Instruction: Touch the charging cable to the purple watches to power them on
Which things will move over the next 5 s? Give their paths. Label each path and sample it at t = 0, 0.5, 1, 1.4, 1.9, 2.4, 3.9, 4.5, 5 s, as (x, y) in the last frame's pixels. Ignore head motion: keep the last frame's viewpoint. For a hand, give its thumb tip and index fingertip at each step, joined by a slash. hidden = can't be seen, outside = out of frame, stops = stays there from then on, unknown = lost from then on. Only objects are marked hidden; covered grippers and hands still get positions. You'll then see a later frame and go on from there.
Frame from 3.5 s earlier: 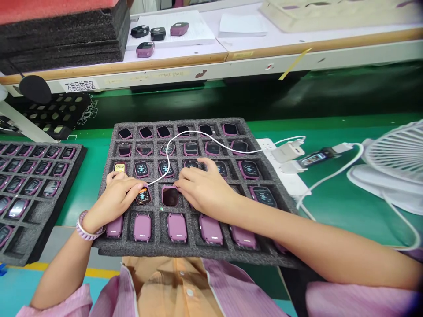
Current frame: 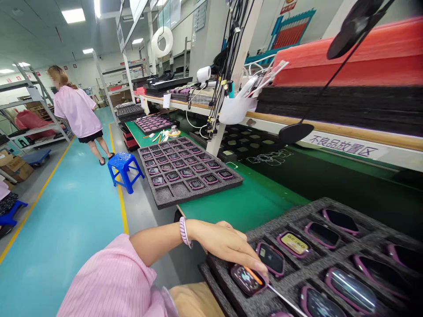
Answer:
white charging cable: (288, 301) (294, 308) outside hidden hidden hidden hidden hidden hidden
purple smartwatch: (248, 278) (249, 279) (240, 269) (250, 272) hidden hidden hidden hidden (282, 286)
left hand: (262, 273)/(261, 282) (257, 273)/(259, 284) (262, 268)/(260, 282) (269, 271)/(262, 276) outside outside outside outside outside

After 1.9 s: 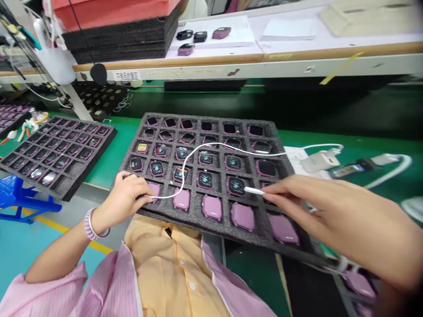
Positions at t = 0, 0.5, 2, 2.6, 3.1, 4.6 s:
white charging cable: (211, 144) (222, 135) (220, 133) (217, 134) (228, 134) (229, 132)
white charging cable: (377, 182) (369, 180) (378, 180) (364, 183) (360, 186) (359, 182)
left hand: (149, 194)/(150, 196) (159, 191)/(158, 184) (158, 182)/(157, 185) (159, 183)/(157, 188) (178, 191)/(173, 193) (187, 189)/(190, 195)
right hand: (266, 191)/(260, 194) (321, 236)/(299, 236) (278, 222)/(267, 230) (264, 207)/(254, 210) (265, 205)/(254, 210) (268, 200)/(259, 208)

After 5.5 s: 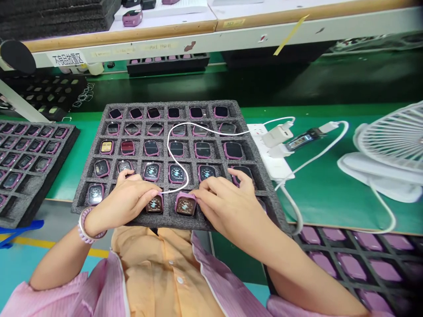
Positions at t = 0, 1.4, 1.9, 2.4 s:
white charging cable: (186, 123) (219, 156) (289, 173) (314, 199)
white charging cable: (301, 167) (333, 181) outside (332, 188)
left hand: (158, 191)/(160, 199) (203, 285)/(202, 278) unknown
right hand: (200, 192)/(192, 198) outside outside outside

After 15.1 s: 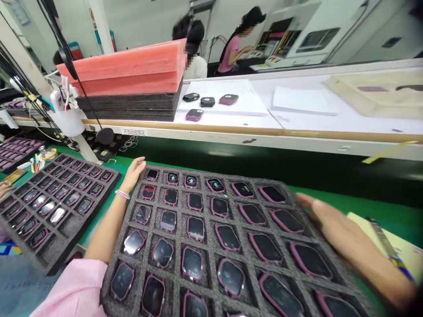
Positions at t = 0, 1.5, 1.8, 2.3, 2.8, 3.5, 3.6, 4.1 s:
purple smartwatch: (172, 178) (203, 166) (208, 170) (207, 176) (206, 178) stops
purple smartwatch: (152, 174) (182, 167) (184, 172) stops
left hand: (148, 162)/(148, 160) (188, 174)/(184, 163) (191, 178)/(187, 165) (190, 178)/(186, 165) (190, 179)/(186, 167) (190, 181)/(187, 168) (190, 180)/(188, 169) (193, 179)/(187, 168)
right hand: (315, 192)/(293, 190) (209, 170)/(197, 160) (217, 174)/(202, 161) (217, 181)/(200, 166) (215, 184)/(199, 168) stops

